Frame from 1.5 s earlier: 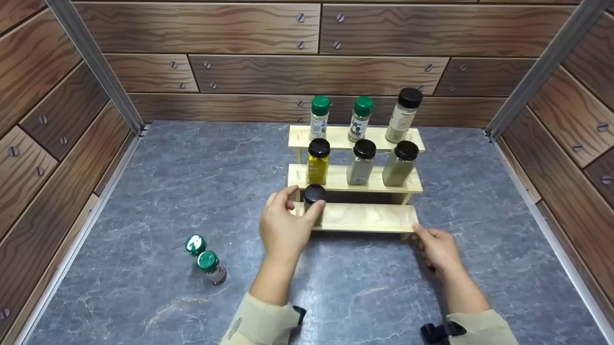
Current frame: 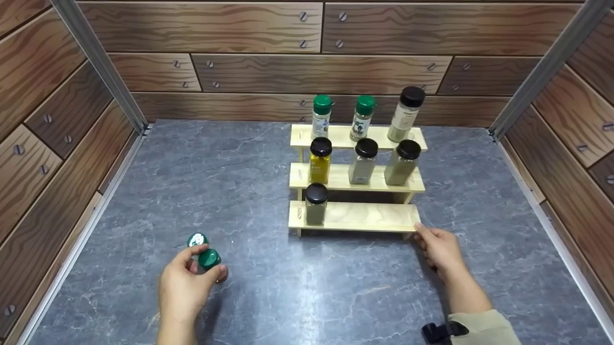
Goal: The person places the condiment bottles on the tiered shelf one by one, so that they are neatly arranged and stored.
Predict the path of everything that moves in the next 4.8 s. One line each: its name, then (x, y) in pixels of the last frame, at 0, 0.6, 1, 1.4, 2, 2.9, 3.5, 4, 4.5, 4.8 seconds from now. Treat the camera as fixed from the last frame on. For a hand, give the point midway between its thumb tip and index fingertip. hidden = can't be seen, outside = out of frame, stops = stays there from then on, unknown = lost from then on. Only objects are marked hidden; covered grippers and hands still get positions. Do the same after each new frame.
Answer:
green-capped bottle of reddish spice: (214, 265) (216, 266) (257, 237) (328, 219) (361, 205) stops
left hand: (227, 258) (229, 256) (272, 231) (344, 214) (378, 200) (380, 199) (378, 198) (341, 205) (228, 223) (209, 244)

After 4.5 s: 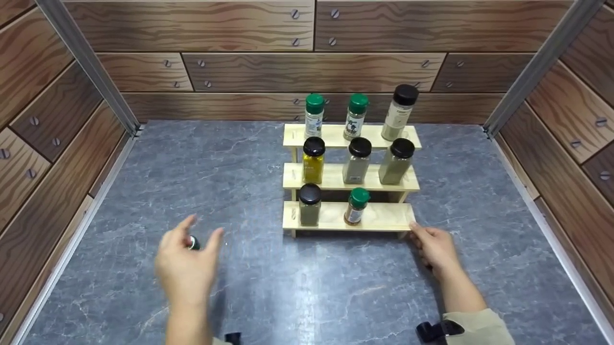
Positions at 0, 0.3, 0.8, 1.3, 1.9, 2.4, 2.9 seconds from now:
green-capped bottle of grayish spice: (194, 246) (194, 246) (193, 252) (214, 250) (330, 254) (393, 225) hidden
left hand: (221, 225) (202, 246) (201, 248) (224, 243) (340, 249) (405, 222) unknown

